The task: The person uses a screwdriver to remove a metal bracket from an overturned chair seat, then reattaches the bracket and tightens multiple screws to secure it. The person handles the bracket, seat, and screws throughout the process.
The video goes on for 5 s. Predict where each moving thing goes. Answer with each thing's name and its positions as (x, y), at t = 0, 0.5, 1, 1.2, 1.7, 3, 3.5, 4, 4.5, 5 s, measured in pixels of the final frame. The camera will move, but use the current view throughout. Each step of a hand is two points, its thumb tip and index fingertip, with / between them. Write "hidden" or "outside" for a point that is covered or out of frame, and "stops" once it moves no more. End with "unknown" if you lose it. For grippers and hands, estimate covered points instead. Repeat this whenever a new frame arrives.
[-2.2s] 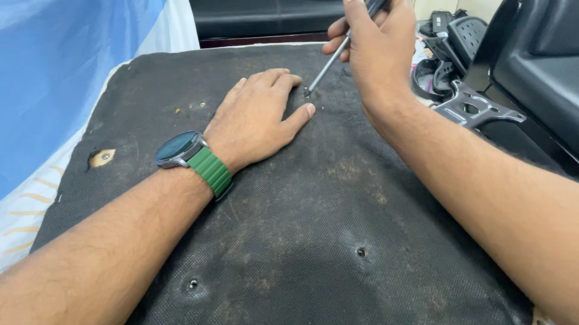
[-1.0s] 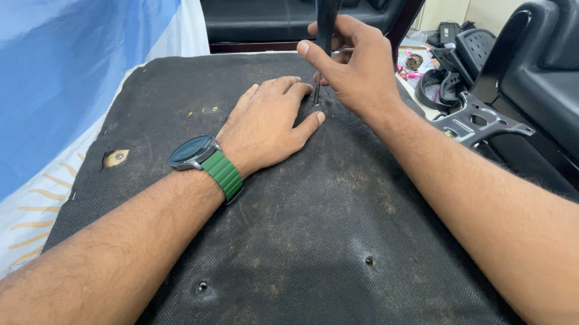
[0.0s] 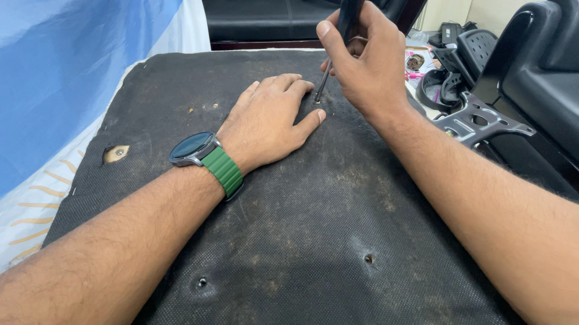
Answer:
black-handled screwdriver: (347, 20) (351, 23) (335, 28) (344, 27) (335, 30) (348, 28) (343, 35) (338, 32) (334, 30) (349, 24)
left hand: (319, 115)/(305, 85) (318, 115)/(306, 85) (319, 115)/(305, 85) (318, 116)/(306, 86) (319, 117)/(305, 86) (318, 119)/(310, 97) (317, 121)/(306, 97) stops
right hand: (322, 27)/(331, 26) (327, 24)/(337, 33) (313, 33)/(322, 33) (319, 35)/(330, 35) (311, 35)/(321, 34) (316, 70)/(324, 48) (319, 75)/(333, 40) (316, 75)/(326, 61) (314, 82)/(325, 36) (326, 68)/(353, 9)

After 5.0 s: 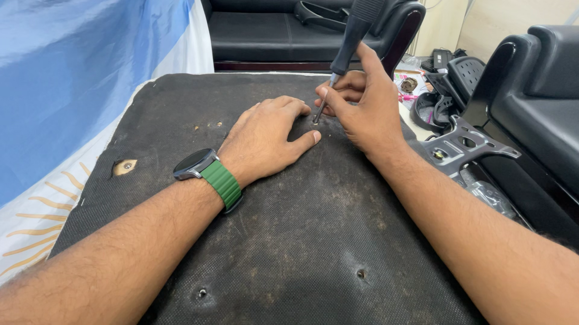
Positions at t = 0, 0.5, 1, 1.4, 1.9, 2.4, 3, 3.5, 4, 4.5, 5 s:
black-handled screwdriver: (346, 52) (358, 52) (383, 54) (362, 62) (347, 85) (351, 115) (351, 113) (355, 116) stops
black metal chair bracket with gas-lift column: (460, 147) (460, 147) (460, 147) (460, 147) (460, 147) (460, 147) (460, 147) (460, 147) (448, 131) (443, 126) (449, 131)
left hand: (317, 137)/(304, 113) (317, 136)/(304, 112) (316, 133)/(310, 124) (317, 124)/(310, 114) (309, 108)/(311, 117) (321, 124)/(314, 126) (319, 121)/(313, 127) (322, 123)/(318, 126) stops
right hand: (325, 91)/(350, 40) (329, 78)/(348, 55) (352, 60)/(364, 49) (336, 66)/(330, 78) (404, 47)/(367, 78) (419, 152)/(426, 148) (417, 157)/(428, 151) (427, 152)/(433, 150) (433, 151)/(427, 165) (440, 143)/(432, 155) (442, 149)/(439, 158)

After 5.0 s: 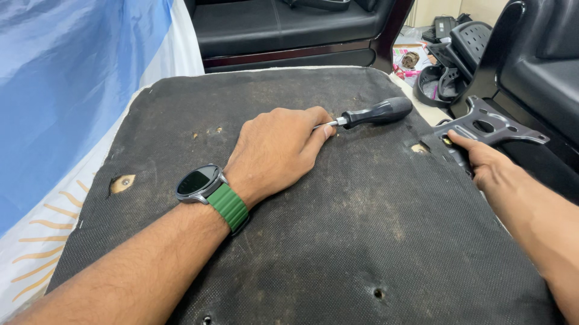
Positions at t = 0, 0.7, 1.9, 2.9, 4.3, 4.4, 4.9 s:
black-handled screwdriver: (365, 116) (359, 95) (49, 88) (139, 28) (189, 39) (173, 30) (22, 68)
black metal chair bracket with gas-lift column: (476, 132) (566, 51) hidden hidden (215, 169) (200, 161) (183, 161)
left hand: (329, 128)/(325, 130) (313, 114)/(316, 134) (142, 110)/(171, 154) (272, 122)/(219, 160) (269, 124)/(223, 176) (259, 127)/(220, 167) (90, 152)/(172, 136)
right hand: (452, 132)/(449, 142) (522, 50)/(542, 59) (312, 86)/(327, 52) (265, 180)/(274, 134) outside/(255, 6) outside/(259, 5) outside

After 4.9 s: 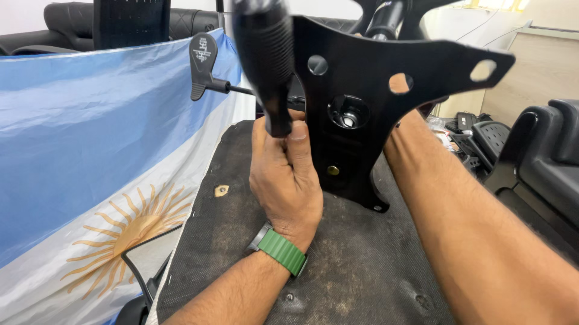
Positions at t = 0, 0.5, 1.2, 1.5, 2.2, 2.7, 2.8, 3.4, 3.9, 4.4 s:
black-handled screwdriver: (271, 90) (223, 174) (147, 124) (129, 136) (135, 117) (108, 98) (108, 97) (101, 100) (125, 102) (181, 99)
black metal chair bracket with gas-lift column: (351, 126) (353, 141) (379, 198) (371, 217) (358, 210) (356, 208) (356, 208) (353, 216) (348, 217) (342, 220)
left hand: (299, 124)/(305, 132) (263, 132)/(305, 148) (189, 139)/(218, 143) (167, 147)/(190, 146) (174, 134)/(204, 138) (154, 126)/(185, 125) (153, 129)/(186, 127) (149, 125)/(180, 124) (162, 134)/(193, 130) (202, 136)/(227, 144)
right hand: (360, 30)/(357, 50) (377, 17)/(380, 34) (403, 47)/(395, 87) (389, 72)/(389, 117) (357, 115)/(353, 134) (358, 111)/(363, 135) (357, 110)/(363, 132) (351, 112)/(361, 137) (343, 112)/(356, 136) (334, 112)/(346, 138)

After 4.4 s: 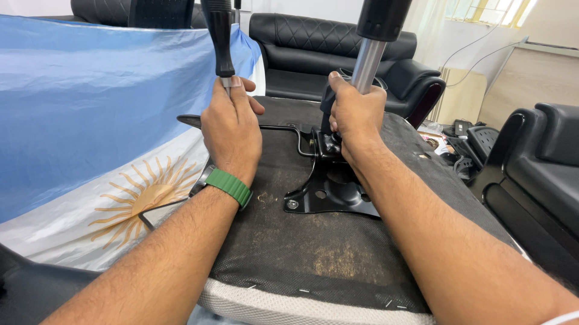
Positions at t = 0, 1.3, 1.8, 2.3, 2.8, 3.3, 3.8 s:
black-handled screwdriver: (223, 50) (265, 76) (271, 76) (268, 77) (268, 78) (267, 79) (302, 87)
left hand: (235, 78)/(250, 90) (266, 103)/(271, 119) (270, 104)/(273, 119) (268, 105)/(272, 119) (267, 105)/(271, 121) (265, 106)/(269, 119) (290, 116)/(292, 127)
right hand: (332, 73)/(340, 93) (339, 74)/(341, 91) (338, 74)/(337, 89) (336, 74)/(337, 90) (339, 77)/(340, 94) (331, 102)/(335, 101) (358, 146)/(359, 138)

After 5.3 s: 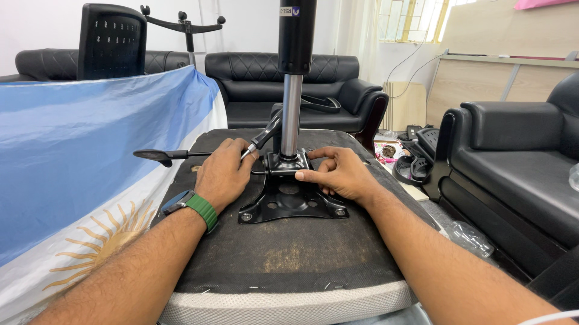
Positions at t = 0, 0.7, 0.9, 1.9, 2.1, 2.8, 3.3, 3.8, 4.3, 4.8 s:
black-handled screwdriver: (265, 135) (265, 133) (265, 133) (268, 133) (268, 131) (254, 123) (256, 160) (258, 160) (250, 154) (253, 156)
left hand: (255, 154)/(249, 154) (254, 154)/(248, 154) (254, 154)/(248, 153) (257, 153)/(251, 152) (257, 152)/(251, 151) (243, 152)/(248, 159) (245, 184)/(242, 186) (257, 193)/(242, 204) (259, 199)/(237, 199) (259, 202)/(238, 199)
right hand: (300, 176)/(313, 159) (299, 177)/(312, 159) (299, 177)/(313, 159) (303, 176)/(312, 159) (303, 175)/(311, 159) (303, 180)/(316, 166) (310, 188)/(320, 171) (310, 189)/(319, 172) (311, 187)/(321, 184) (313, 187)/(319, 187)

